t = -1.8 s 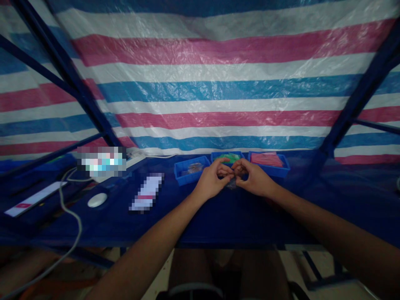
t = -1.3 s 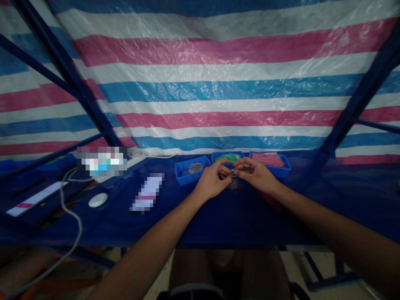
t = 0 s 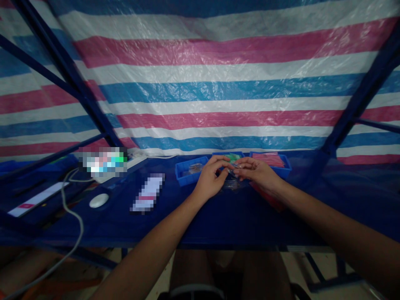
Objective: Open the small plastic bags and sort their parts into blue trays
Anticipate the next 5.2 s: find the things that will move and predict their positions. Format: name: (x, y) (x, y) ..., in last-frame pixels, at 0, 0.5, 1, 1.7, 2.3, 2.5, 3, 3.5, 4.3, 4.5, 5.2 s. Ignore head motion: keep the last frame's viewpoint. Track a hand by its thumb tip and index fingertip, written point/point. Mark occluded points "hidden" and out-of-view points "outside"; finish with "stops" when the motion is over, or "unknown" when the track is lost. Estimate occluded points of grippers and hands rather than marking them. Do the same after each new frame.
left hand: (229, 169)/(235, 169) (236, 171)/(237, 168) (233, 172)/(235, 173) (228, 169)/(230, 165) (203, 161)/(207, 160) (201, 163)/(205, 163) (203, 162)/(206, 163) stops
right hand: (236, 173)/(235, 165) (236, 173)/(234, 166) (235, 171)/(234, 166) (234, 173)/(233, 173) (237, 169)/(235, 169) (237, 170)/(235, 171) (237, 171)/(235, 172) (237, 170)/(236, 172) (237, 170)/(236, 173) stops

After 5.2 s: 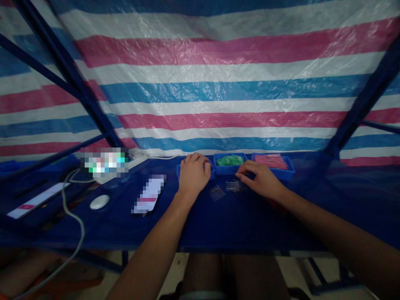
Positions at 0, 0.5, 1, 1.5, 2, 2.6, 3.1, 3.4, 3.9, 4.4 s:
small clear plastic bag: (233, 186) (233, 186) (233, 186) (231, 187) (238, 176) (236, 172) (237, 172) (237, 174) (235, 171) (231, 167)
left hand: (207, 163)/(210, 163) (207, 163)/(210, 163) (209, 163)/(213, 163) (227, 170)/(232, 168) (237, 177)/(238, 172) (235, 174)/(236, 166) (235, 175)/(233, 163) (236, 181)/(237, 167) (234, 175)/(238, 166) (229, 169)/(230, 160)
right hand: (238, 175)/(238, 178) (238, 175)/(238, 178) (234, 194)/(229, 183) (235, 192)/(226, 193) (239, 173)/(238, 168) (239, 174)/(241, 165) (239, 174)/(241, 167) (237, 178)/(237, 170) (239, 171)/(239, 169) (240, 170)/(238, 167)

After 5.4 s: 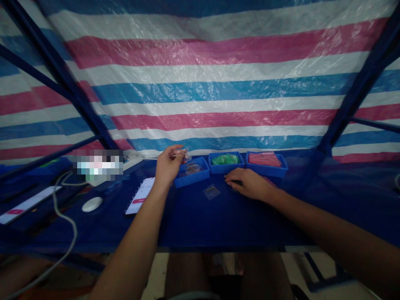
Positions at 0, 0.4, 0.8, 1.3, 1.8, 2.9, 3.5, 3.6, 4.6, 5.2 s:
small clear plastic bag: (185, 155) (196, 154) (203, 155) (207, 157) (217, 163) (226, 170) (222, 167) (224, 167) (228, 170) (228, 170)
left hand: (186, 151)/(184, 146) (200, 157)/(195, 146) (205, 160)/(201, 150) (206, 156)/(206, 156) (214, 160)/(214, 158) (224, 171)/(222, 162) (219, 164)/(218, 158) (220, 166)/(216, 153) (225, 172)/(225, 162) (224, 171)/(224, 163)
right hand: (230, 183)/(224, 183) (234, 176)/(229, 173) (234, 165)/(236, 162) (235, 163)/(237, 160) (237, 161)/(238, 158) (231, 174)/(223, 168) (231, 177)/(222, 171) (232, 172)/(227, 167) stops

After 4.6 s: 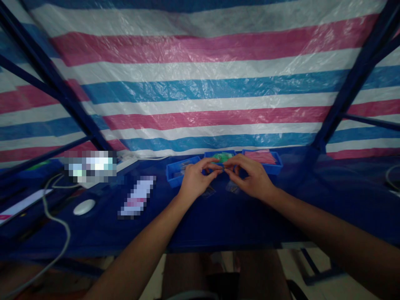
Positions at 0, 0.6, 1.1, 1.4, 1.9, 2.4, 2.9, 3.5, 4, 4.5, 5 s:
left hand: (220, 171)/(220, 161) (219, 170)/(219, 162) (221, 174)/(224, 166) (224, 174)/(226, 164) (224, 173)/(220, 163) (223, 169)/(221, 161) (225, 172)/(223, 162) (226, 174)/(224, 163) (217, 168)/(218, 160) (181, 165)/(182, 158) (208, 167)/(213, 157)
right hand: (230, 173)/(224, 167) (228, 173)/(223, 168) (227, 176)/(221, 172) (230, 173)/(227, 171) (228, 171)/(226, 169) (229, 168)/(228, 164) (228, 168)/(229, 162) (227, 169)/(228, 165) (227, 168)/(228, 164) (220, 202)/(209, 187) (222, 195)/(212, 196)

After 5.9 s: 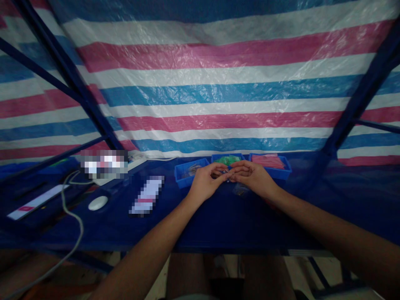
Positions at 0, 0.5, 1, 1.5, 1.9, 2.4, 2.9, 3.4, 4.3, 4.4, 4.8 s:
small clear plastic bag: (241, 190) (241, 190) (241, 190) hidden hidden hidden hidden hidden (231, 174) stops
left hand: (231, 174)/(229, 169) (230, 174)/(229, 166) (209, 164)/(210, 159) (196, 166)/(197, 161) (196, 167)/(197, 163) (203, 164)/(202, 160) (199, 167)/(202, 165) (222, 172)/(226, 171) (230, 175)/(230, 167) (230, 175)/(229, 165) (234, 181)/(234, 167)
right hand: (232, 177)/(232, 167) (233, 173)/(234, 166) (232, 180)/(231, 175) (238, 190)/(233, 186) (239, 188)/(232, 187) (235, 192)/(233, 181) (238, 190)/(231, 190) (236, 192)/(235, 184) (234, 174)/(234, 168) (234, 174)/(234, 168) (233, 177)/(232, 168)

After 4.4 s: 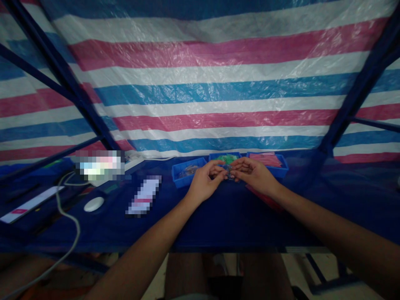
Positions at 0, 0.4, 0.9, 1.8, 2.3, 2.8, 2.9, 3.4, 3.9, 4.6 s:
left hand: (227, 174)/(226, 164) (231, 180)/(231, 166) (228, 180)/(229, 171) (225, 176)/(228, 172) (222, 170)/(226, 169) (197, 167)/(202, 168) (199, 166)/(202, 167) (229, 178)/(232, 168) (228, 177)/(231, 168) (229, 181)/(231, 175)
right hand: (231, 173)/(231, 167) (230, 176)/(230, 167) (228, 178)/(229, 170) (232, 176)/(231, 175) (231, 175)/(226, 174) (237, 185)/(228, 184) (238, 184)/(229, 184) (232, 174)/(233, 168) (232, 179)/(229, 168) (231, 181)/(228, 170)

